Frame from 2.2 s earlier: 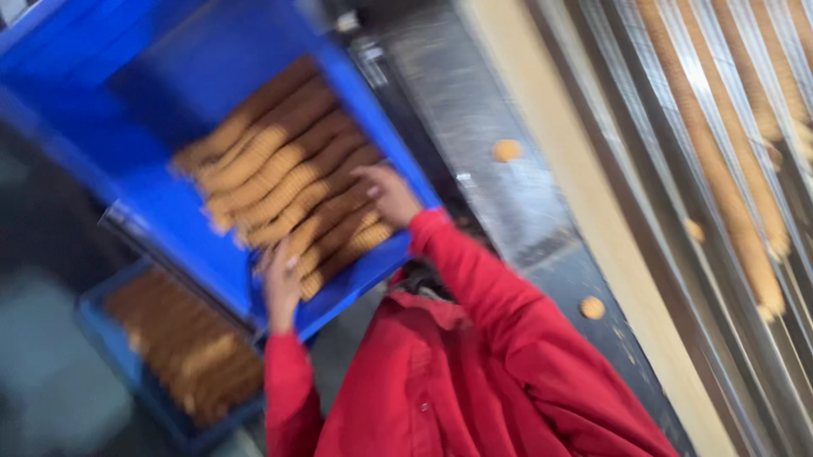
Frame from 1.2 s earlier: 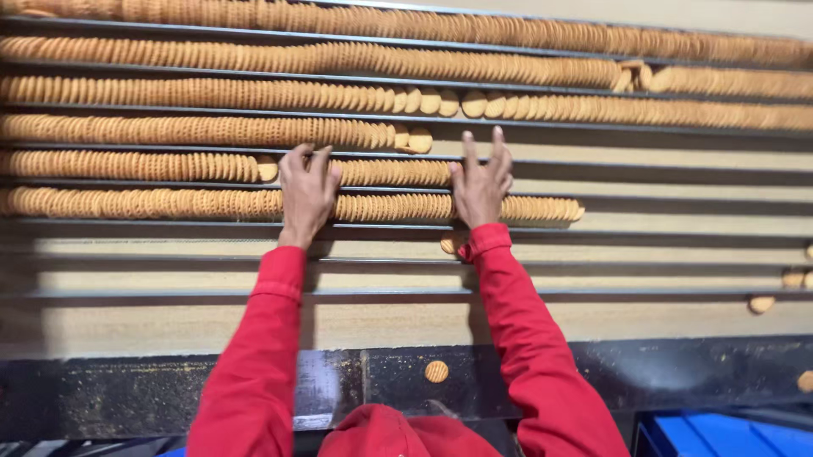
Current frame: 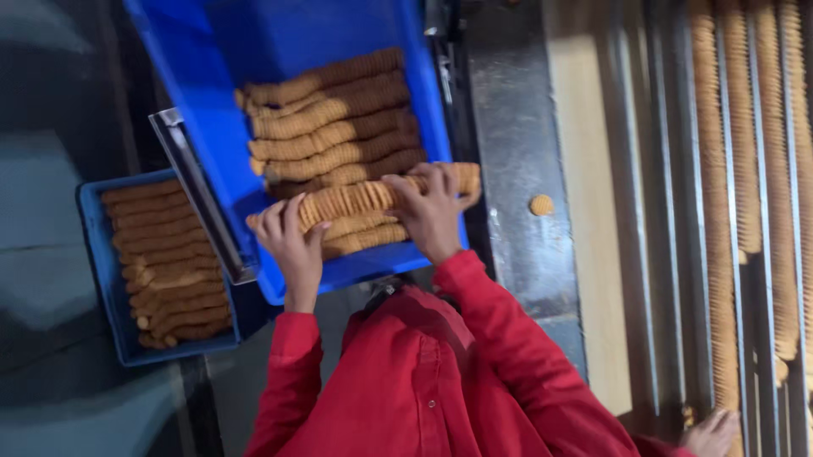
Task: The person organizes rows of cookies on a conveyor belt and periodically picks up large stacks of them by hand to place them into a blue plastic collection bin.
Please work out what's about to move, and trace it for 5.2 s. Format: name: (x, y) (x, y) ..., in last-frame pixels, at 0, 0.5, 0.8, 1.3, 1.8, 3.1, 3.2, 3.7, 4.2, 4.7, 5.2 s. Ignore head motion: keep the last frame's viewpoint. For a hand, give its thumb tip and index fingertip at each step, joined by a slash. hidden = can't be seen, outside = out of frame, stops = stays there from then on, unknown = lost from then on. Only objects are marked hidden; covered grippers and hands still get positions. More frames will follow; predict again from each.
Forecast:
stack of round cookies: (362, 198) (336, 192) hidden hidden hidden hidden hidden hidden hidden hidden hidden
stack of round cookies: hidden hidden hidden (811, 312) (799, 312) (592, 191) (513, 160) (375, 163) (436, 174) hidden hidden
left hand: (337, 217)/(306, 193) (304, 222)/(294, 194) (419, 220)/(423, 195) (670, 290)/(685, 270) outside (552, 204)/(549, 180) (495, 184)/(478, 161) (362, 174)/(349, 155) (400, 187)/(404, 164) (752, 294)/(780, 272) (768, 287)/(794, 280)
right hand: (394, 211)/(394, 180) (384, 188)/(368, 164) (586, 235)/(597, 215) outside outside (631, 217)/(649, 196) (559, 178)/(571, 151) (415, 163)/(412, 141) (527, 185)/(525, 158) (789, 352)/(793, 358) (782, 386)/(803, 395)

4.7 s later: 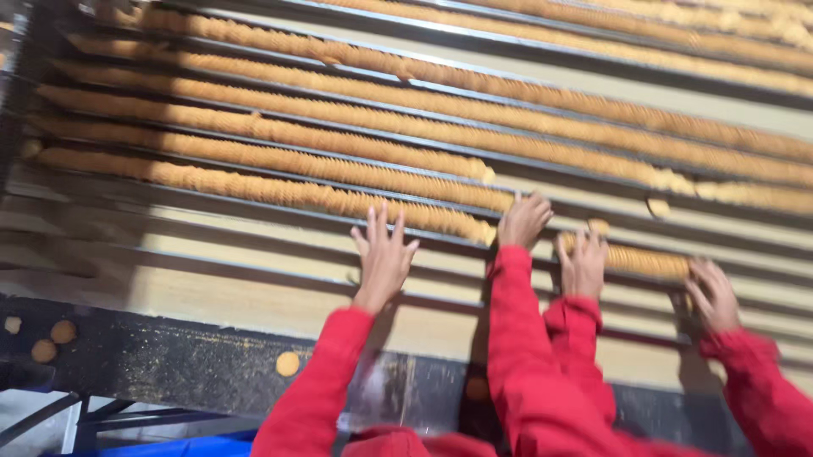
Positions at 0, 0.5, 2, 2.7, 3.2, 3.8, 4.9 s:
stack of round cookies: (432, 188) (459, 199) outside hidden hidden hidden hidden
stack of round cookies: hidden hidden hidden (473, 168) (470, 161) (473, 176) outside
left hand: (409, 244)/(394, 216) (421, 206)/(421, 183) outside (433, 165)/(403, 139) (426, 168)/(419, 146) (445, 182)/(434, 157) unknown
right hand: (495, 192)/(504, 187) (518, 221)/(531, 204) outside (553, 185)/(561, 187) (512, 194)/(521, 173) (516, 203)/(530, 181) outside

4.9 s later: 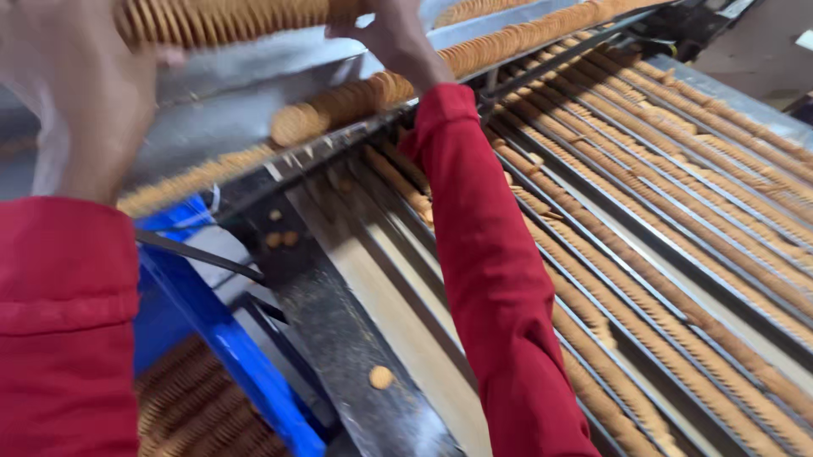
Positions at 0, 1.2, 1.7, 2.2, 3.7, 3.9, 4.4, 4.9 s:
stack of round cookies: hidden (631, 343) (631, 355) (635, 366) hidden hidden hidden hidden
stack of round cookies: hidden hidden hidden hidden (619, 330) (662, 359) (651, 359) (652, 358)
left hand: (188, 77)/(163, 29) (496, 438)/(521, 418) (607, 325)/(581, 288) (611, 357)/(618, 341) outside/(596, 453) (631, 362)/(613, 321) (622, 319)/(624, 300) (625, 344)/(629, 321)
right hand: (334, 50)/(332, 16) (576, 428)/(592, 414) outside (666, 411)/(681, 394) (688, 405)/(700, 404) (735, 420)/(753, 428) (698, 423)/(743, 403) (683, 405)/(709, 397)

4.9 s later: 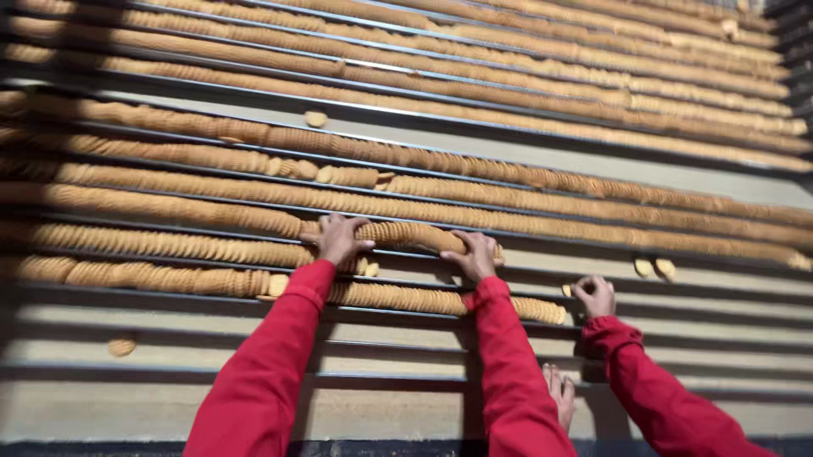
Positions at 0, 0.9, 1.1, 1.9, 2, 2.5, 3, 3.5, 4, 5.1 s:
stack of round cookies: (404, 234) outside outside hidden hidden hidden hidden hidden hidden hidden
stack of round cookies: hidden hidden hidden (334, 260) (318, 260) (365, 265) (398, 265) (208, 311) outside hidden
right hand: (442, 256)/(454, 232) outside outside (413, 260)/(421, 251) (389, 265)/(395, 250) (442, 257)/(447, 247) (434, 287)/(444, 267) (287, 297)/(286, 258) outside (426, 256)/(432, 232)

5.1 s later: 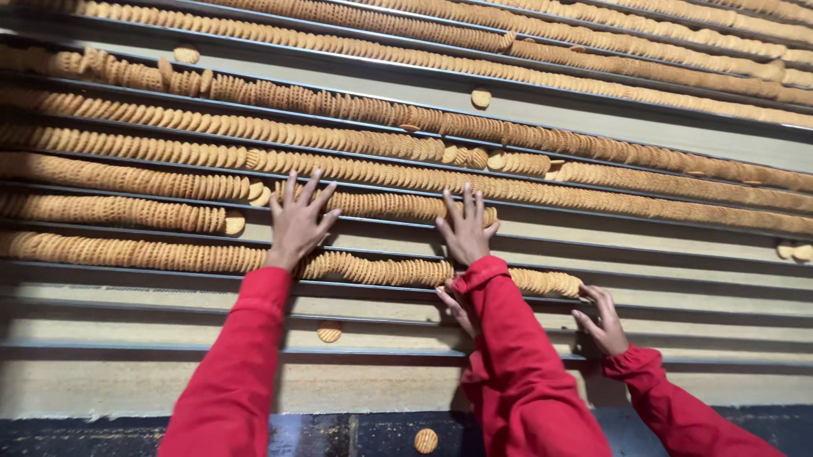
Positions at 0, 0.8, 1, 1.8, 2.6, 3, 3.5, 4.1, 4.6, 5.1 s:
stack of round cookies: (387, 206) outside hidden hidden hidden hidden hidden hidden hidden hidden
stack of round cookies: hidden hidden hidden (379, 257) (441, 252) (444, 251) (141, 411) hidden hidden hidden
stack of round cookies: hidden hidden hidden hidden hidden hidden hidden hidden (325, 180) (382, 179)
right hand: (440, 222)/(447, 195) outside outside (326, 319)/(323, 303) (501, 273)/(529, 230) (477, 270)/(487, 245) (281, 338)/(278, 302) (157, 240)/(160, 239) (428, 251)/(427, 237) (480, 184)/(481, 182)

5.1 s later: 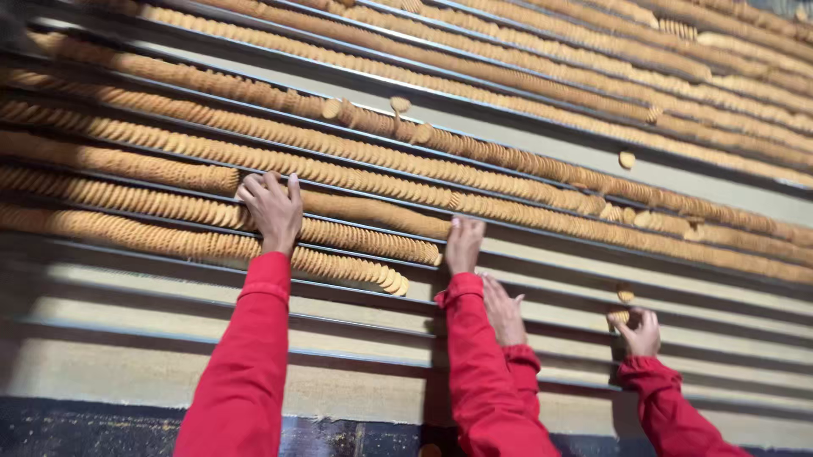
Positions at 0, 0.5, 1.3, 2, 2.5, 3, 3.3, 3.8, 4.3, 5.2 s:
stack of round cookies: (362, 211) (392, 231) hidden hidden hidden hidden hidden hidden hidden hidden
stack of round cookies: hidden hidden hidden (372, 262) (375, 245) (412, 240) (411, 242) outside hidden hidden
stack of round cookies: hidden hidden hidden hidden hidden hidden hidden hidden outside (426, 272)
left hand: (299, 181)/(278, 182) (366, 242)/(356, 220) unknown
right hand: (456, 219)/(457, 217) (426, 254)/(439, 233) unknown

